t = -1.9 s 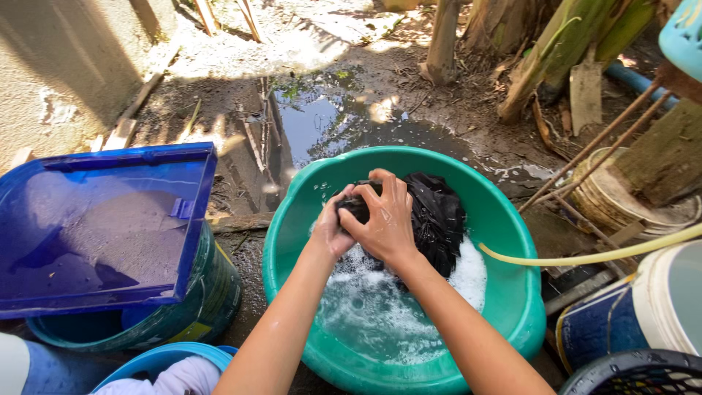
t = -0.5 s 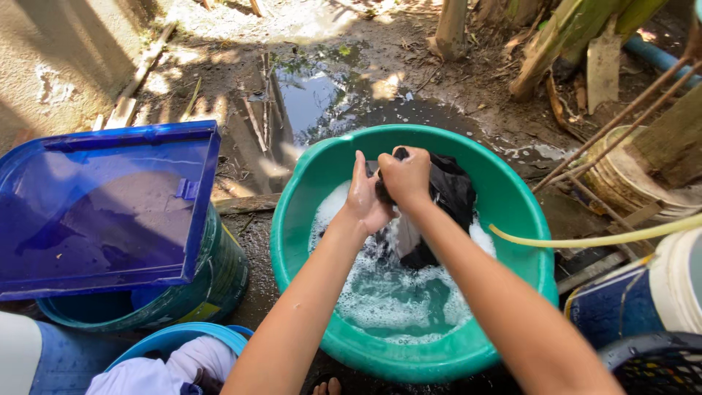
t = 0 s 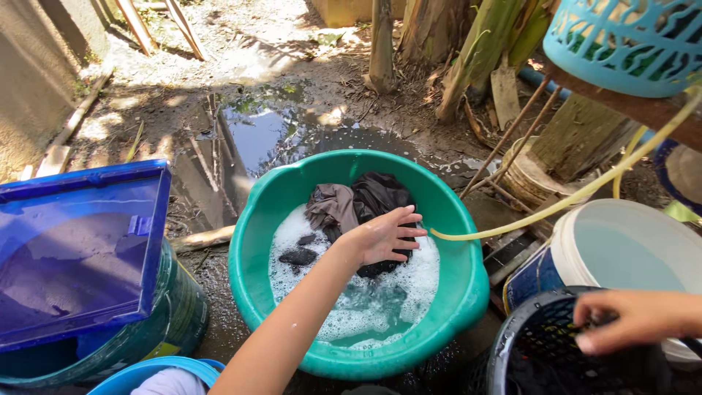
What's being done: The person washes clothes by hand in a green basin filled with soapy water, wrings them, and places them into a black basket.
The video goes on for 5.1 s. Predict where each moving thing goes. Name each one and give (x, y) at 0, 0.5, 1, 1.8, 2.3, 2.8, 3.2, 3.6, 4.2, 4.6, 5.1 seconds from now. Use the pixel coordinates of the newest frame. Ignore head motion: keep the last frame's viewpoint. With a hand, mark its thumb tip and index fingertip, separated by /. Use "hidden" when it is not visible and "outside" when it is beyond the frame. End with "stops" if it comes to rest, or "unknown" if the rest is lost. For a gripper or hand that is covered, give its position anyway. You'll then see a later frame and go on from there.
long black garment: (298, 257) (298, 257) (298, 254) (333, 260) (327, 213) (309, 255) (319, 252) (322, 285) (371, 162) (393, 193) (331, 192)
left hand: (409, 208)/(421, 220) (361, 208)/(371, 214) (277, 255)/(283, 257) (320, 299)/(314, 253) (319, 207)/(319, 199) (277, 212)/(286, 232) (287, 220)/(289, 224) (307, 257)/(316, 234) (371, 261)/(357, 218) (290, 180)/(297, 178) (303, 163)/(324, 158)
right hand: (578, 328)/(590, 323) (391, 236)/(395, 228) (311, 275)/(306, 255) (315, 246)/(322, 235) (319, 175)/(317, 171) (320, 219)/(325, 203) (317, 328)/(312, 308) (360, 301)/(346, 302) (434, 36)/(385, 44) (540, 149)/(512, 138) (304, 236)/(315, 217)

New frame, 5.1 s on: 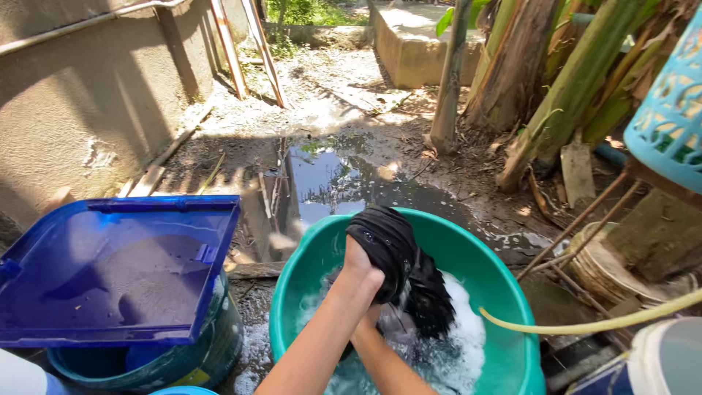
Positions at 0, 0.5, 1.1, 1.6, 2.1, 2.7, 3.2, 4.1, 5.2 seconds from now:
long black garment: (386, 250) (320, 209) (335, 210) (319, 247) (340, 274) (505, 307) outside hidden hidden
left hand: (362, 218)/(384, 215) (232, 196)/(248, 183) (288, 210)/(306, 194) (261, 213)/(277, 207) (338, 255)/(350, 264) (464, 271)/(473, 275) outside (329, 328)/(327, 318) (367, 353)/(367, 334)
right hand: (350, 289)/(363, 270) (365, 199)/(378, 175) (382, 188)/(378, 174) (347, 221)/(345, 223) (329, 292)/(342, 287) (532, 307)/(557, 306) outside (349, 321)/(346, 311) (446, 336)/(438, 326)

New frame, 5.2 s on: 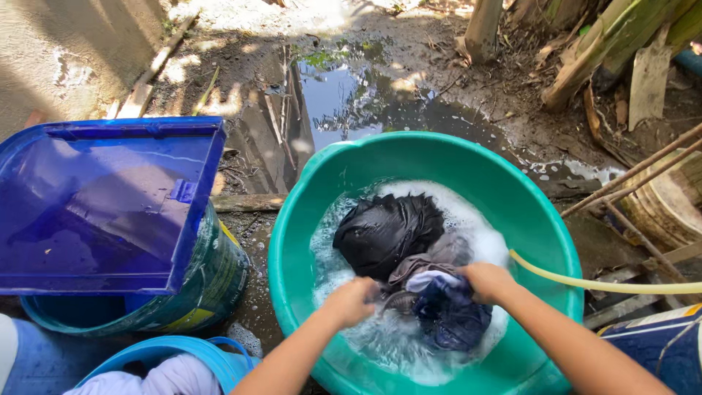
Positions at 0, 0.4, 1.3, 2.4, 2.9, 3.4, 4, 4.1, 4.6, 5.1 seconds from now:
navy blue garment: (448, 309) (423, 312) (491, 201) (466, 180) (479, 231) (546, 227) outside outside hidden hidden
gray-brown garment: (422, 269) (422, 269) (422, 269) (422, 269) (422, 269) (422, 269) (422, 269) (422, 269) (422, 269) (371, 316)
left hand: (374, 309)/(376, 288) (405, 347)/(401, 317) (481, 308)/(434, 219) (382, 124)/(413, 111) (472, 242)/(485, 263) (504, 243)/(526, 276) (593, 322)/(577, 324) (554, 298)/(549, 309) (418, 236)/(408, 228) (392, 259)/(386, 246)
right hand: (467, 296)/(458, 284) (447, 335)/(443, 305) (583, 146)/(552, 150) (531, 158)/(503, 151) (497, 212)/(481, 165) (606, 177)/(574, 164) outside outside (427, 291)/(443, 265) (370, 292)/(369, 289)

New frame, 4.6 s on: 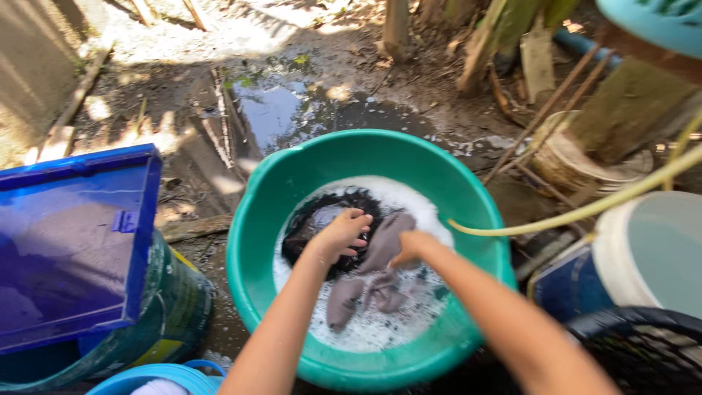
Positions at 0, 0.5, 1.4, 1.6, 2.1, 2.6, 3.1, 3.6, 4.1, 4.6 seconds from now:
gray-brown garment: (373, 274) (346, 302) (374, 262) (376, 273) (395, 283) (372, 257) (403, 282) (390, 304) (454, 271) (397, 293)
left hand: (370, 219)/(362, 215) (356, 249)/(350, 238) (376, 235)/(377, 247) (381, 248)/(374, 232) (301, 301)/(296, 301) (353, 286)/(328, 245) (372, 312)/(359, 274) (335, 278)/(335, 279) (401, 250)/(387, 225) (352, 289)/(332, 255)
right hand: (392, 270)/(403, 244) (341, 283)/(341, 281) (399, 211)/(404, 200) (405, 271)/(408, 264) (323, 291)/(324, 260) (392, 228)/(384, 223) (399, 314)/(387, 275) (398, 294)/(381, 262) (460, 192)/(460, 159) (337, 322)/(334, 295)

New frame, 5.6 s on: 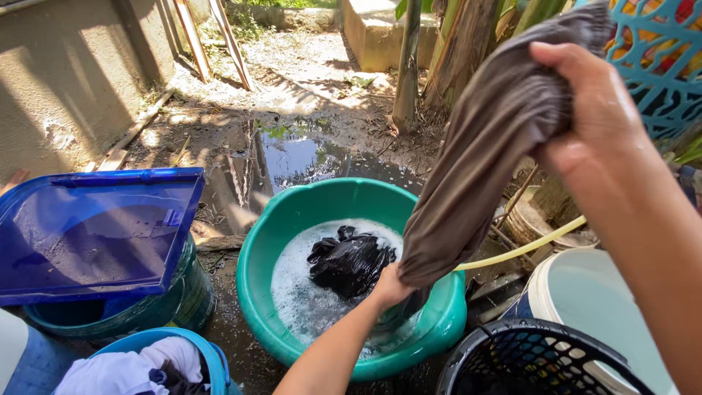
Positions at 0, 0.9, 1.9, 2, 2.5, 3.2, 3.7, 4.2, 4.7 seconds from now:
gray-brown garment: (488, 154) (316, 286) (373, 217) (403, 225) (377, 236) (366, 240) (370, 246) (382, 243) (585, 306)
left hand: (424, 285)/(418, 265) (326, 233)/(331, 226) (360, 212)/(364, 207) (354, 191)/(368, 187) (333, 223)/(359, 218) (352, 227)/(362, 206) (347, 235)/(365, 238) (348, 226)/(368, 232) (462, 392)/(487, 293)
right hand: (540, 44)/(535, 43) (325, 325)/(346, 262) (314, 316)/(341, 276) (311, 271)/(331, 273) (387, 226)/(375, 217) (401, 220)/(368, 221) (407, 224)/(396, 213) (423, 220)/(415, 225) (667, 255)/(646, 239)

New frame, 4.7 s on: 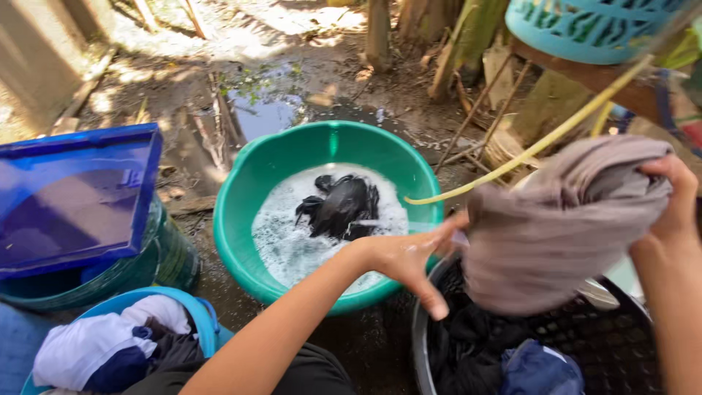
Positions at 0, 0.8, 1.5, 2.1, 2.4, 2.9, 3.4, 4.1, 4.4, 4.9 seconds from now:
shiny black garment: (340, 206) (325, 191) (327, 231) (310, 201) (299, 201) (302, 215) (299, 201) (362, 150) (285, 167) (244, 104)
left hand: (437, 309)/(462, 218) (296, 259)/(294, 255) (301, 272)/(301, 264) (307, 235)/(302, 216) (294, 221)/(290, 197) (296, 216)/(270, 218) (315, 240)/(284, 211) (302, 179)/(301, 174) (326, 146)/(325, 107) (179, 83)/(164, 53)
right hand: (641, 165)/(623, 153) (363, 210)/(358, 186) (316, 255)/(321, 254) (337, 229)/(325, 189) (323, 212)/(313, 203) (313, 248)/(305, 229) (318, 191)/(318, 196) (462, 59)/(456, 56) (353, 240)/(378, 188) (303, 132)/(315, 125)

